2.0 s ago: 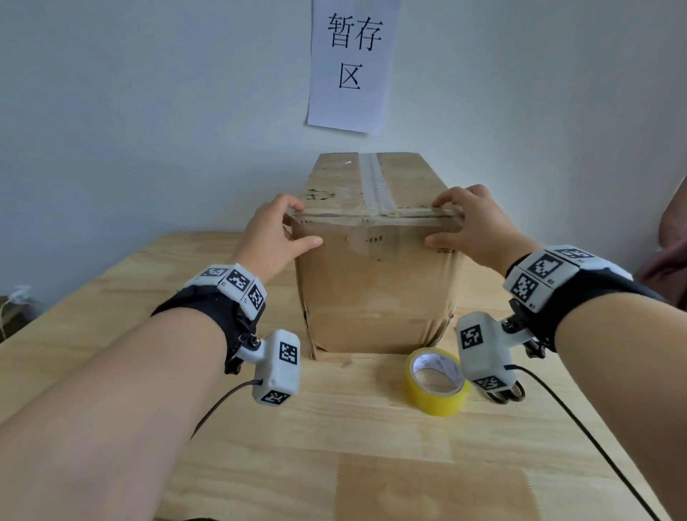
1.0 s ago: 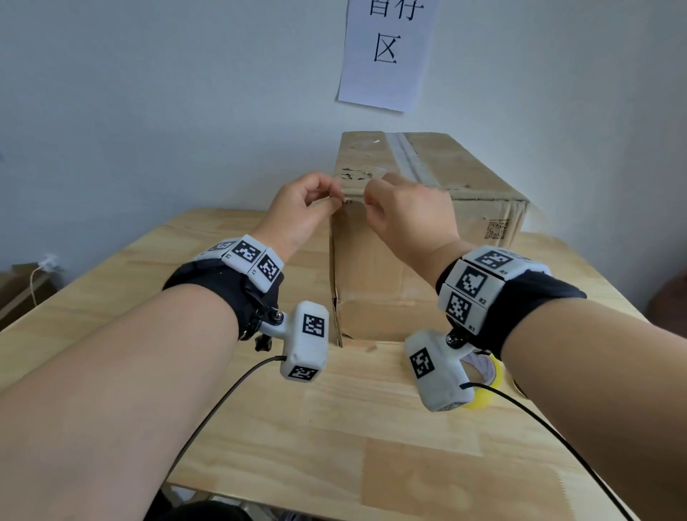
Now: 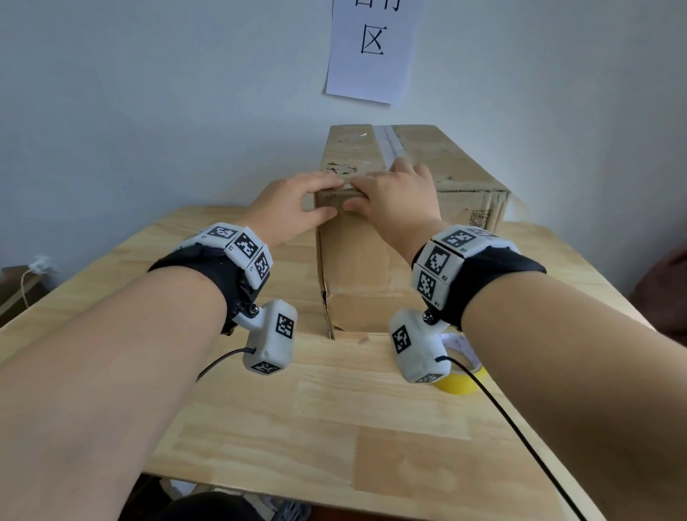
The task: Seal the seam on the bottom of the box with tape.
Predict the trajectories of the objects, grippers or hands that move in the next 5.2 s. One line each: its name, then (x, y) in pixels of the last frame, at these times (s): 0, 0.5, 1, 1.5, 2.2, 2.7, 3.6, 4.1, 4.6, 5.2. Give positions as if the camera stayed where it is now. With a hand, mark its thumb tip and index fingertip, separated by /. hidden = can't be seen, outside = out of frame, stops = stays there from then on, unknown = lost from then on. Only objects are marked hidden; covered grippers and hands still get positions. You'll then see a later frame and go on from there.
left hand: (336, 209)/(342, 184) (354, 203)/(336, 188) (382, 199)/(373, 177) (424, 181)/(411, 174) (477, 194)/(464, 176) (505, 196)/(499, 172) (512, 196)/(493, 182) (505, 192)/(496, 183) (500, 193)/(491, 177) (490, 196)/(489, 183)
right hand: (345, 200)/(355, 190) (385, 181)/(397, 200) (392, 204)/(400, 186) (422, 223)/(423, 176) (473, 215)/(488, 157) (504, 215)/(536, 167) (515, 227)/(508, 244) (539, 202)/(513, 185) (514, 211)/(516, 208) (495, 210)/(501, 192)

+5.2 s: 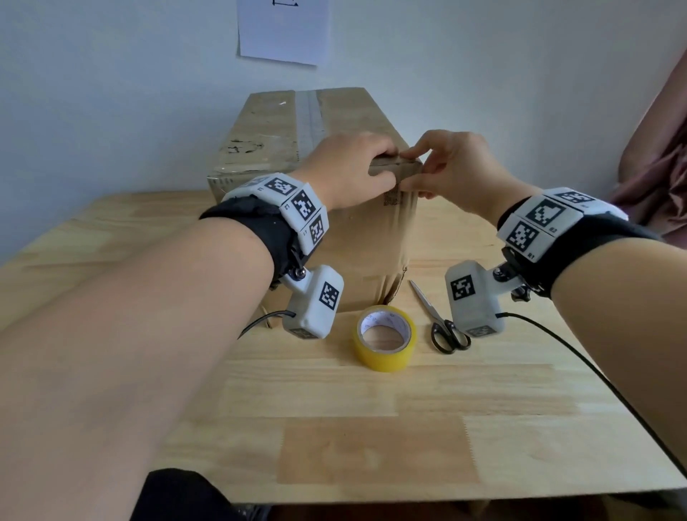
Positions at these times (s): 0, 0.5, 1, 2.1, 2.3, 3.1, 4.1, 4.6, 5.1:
brown cardboard box: (316, 200) (316, 200) (316, 201) (263, 189) (252, 186) (272, 195) (254, 198) (295, 220) (327, 244)
yellow roll of packing tape: (384, 338) (384, 338) (384, 338) (384, 338) (384, 338) (384, 338) (384, 338) (384, 338) (402, 341)
left hand: (391, 171)/(394, 155) (388, 185)/(387, 143) (270, 181)/(259, 149) (224, 155)/(239, 138) (224, 153)/(230, 131) (181, 151)/(179, 179) (247, 173)/(244, 137) (271, 196)/(227, 148) (289, 250)/(238, 234)
right hand: (399, 185)/(403, 165) (399, 190)/(407, 162) (404, 160)/(397, 161) (275, 177)/(297, 149) (323, 163)/(331, 159) (287, 146)/(303, 151) (303, 196)/(311, 170) (395, 208)/(412, 154) (427, 316)/(432, 317)

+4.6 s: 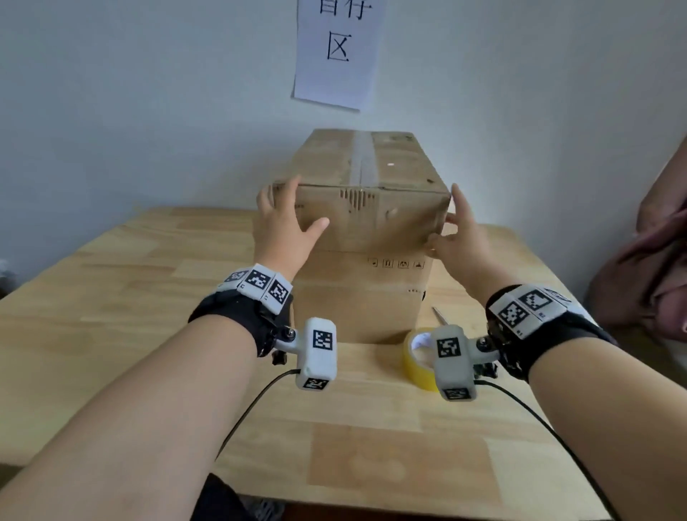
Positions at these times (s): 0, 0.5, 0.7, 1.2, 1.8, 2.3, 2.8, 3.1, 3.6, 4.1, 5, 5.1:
brown cardboard box: (363, 236) (386, 235) stops
yellow roll of packing tape: (429, 360) (431, 361) (415, 342) (409, 325) (418, 289) (401, 268) (400, 264) (402, 260) (414, 299) (409, 296) (414, 280) (431, 297)
left hand: (326, 218)/(294, 175) (333, 266)/(288, 249) (341, 264)/(307, 256) (391, 303)/(391, 269) (410, 267)/(404, 245) (362, 244)/(372, 252) (355, 253)/(363, 252) (358, 254)/(371, 260) (414, 255)/(408, 245) (408, 251)/(401, 252) (381, 229)/(388, 232) (385, 226)/(393, 230)
right hand: (433, 236)/(450, 191) (453, 340)/(458, 341) (424, 320)/(425, 311) (418, 297)/(414, 284) (430, 256)/(430, 250) (429, 244)/(413, 242) (428, 233)/(427, 232) (433, 225)/(430, 225) (410, 247)/(405, 248) (405, 237)/(410, 242) (403, 239)/(406, 223) (404, 250)/(407, 242)

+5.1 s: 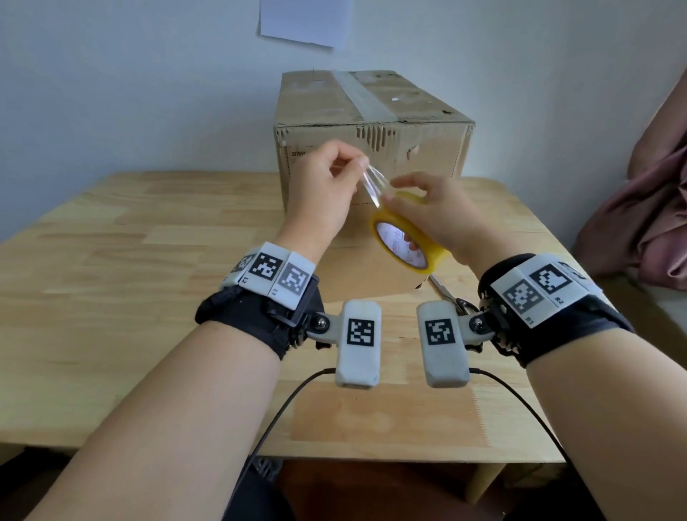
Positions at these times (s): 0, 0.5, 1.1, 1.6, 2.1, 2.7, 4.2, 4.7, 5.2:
yellow roll of packing tape: (409, 234) (411, 197) (365, 119) (358, 105) (392, 83) (372, 64) hidden (363, 54) (362, 52)
left hand: (360, 163)/(368, 166) (343, 150)/(337, 143) (293, 76)/(286, 91) (271, 84)/(267, 103) (252, 76)/(246, 94) (255, 105)/(228, 129) (274, 148)/(271, 171) (266, 128)/(268, 156) (257, 116)/(288, 108)
right hand: (382, 190)/(386, 183) (382, 148)/(381, 156) (289, 84)/(310, 68) (301, 44)/(312, 58) (326, 31)/(364, 42) (306, 95)/(318, 62) unknown

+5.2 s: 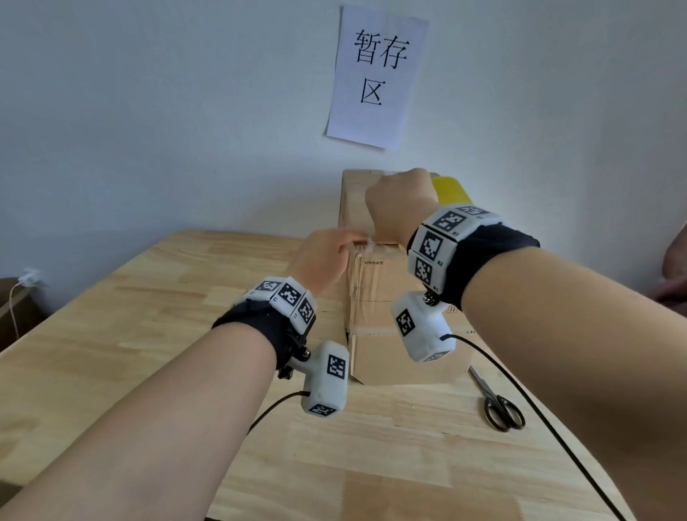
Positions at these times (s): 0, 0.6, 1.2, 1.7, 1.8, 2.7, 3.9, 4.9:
yellow roll of packing tape: (438, 205) (425, 214) (428, 208) (429, 206) (430, 206) (431, 210) (452, 210) (448, 208)
left hand: (342, 235)/(366, 227) (353, 254)/(363, 238) (358, 268)/(360, 233) (352, 258)/(357, 227) (352, 257)/(358, 229) (361, 245)/(368, 232) (364, 247)/(380, 230) (377, 245)/(393, 224)
right hand: (377, 219)/(392, 216) (384, 213)/(407, 177) (451, 204)/(453, 206) (455, 209)/(453, 208) (456, 209)/(456, 208) (456, 210)/(459, 184) (424, 195)/(458, 171) (468, 216)/(479, 238)

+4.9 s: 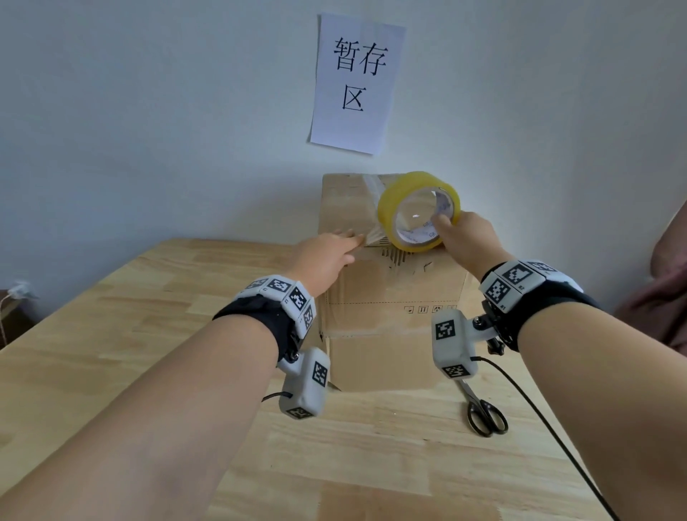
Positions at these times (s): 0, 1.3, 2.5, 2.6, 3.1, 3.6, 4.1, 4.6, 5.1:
yellow roll of packing tape: (419, 212) (421, 219) (451, 208) (454, 220) (454, 217) (457, 217) (452, 218) (484, 223) (466, 159)
left hand: (349, 250)/(366, 229) (349, 271)/(346, 236) (362, 271)/(361, 233) (364, 275)/(362, 237) (391, 290)/(385, 240) (385, 283)/(384, 237) (402, 288)/(395, 241) (400, 289)/(393, 237) (389, 278)/(369, 236)
right hand: (439, 219)/(450, 242) (444, 207)/(421, 167) (413, 196)/(451, 170) (420, 211)/(455, 184) (412, 215)/(472, 171) (421, 215)/(498, 191) (414, 227)/(479, 188) (445, 240)/(504, 186) (425, 199)/(481, 120)

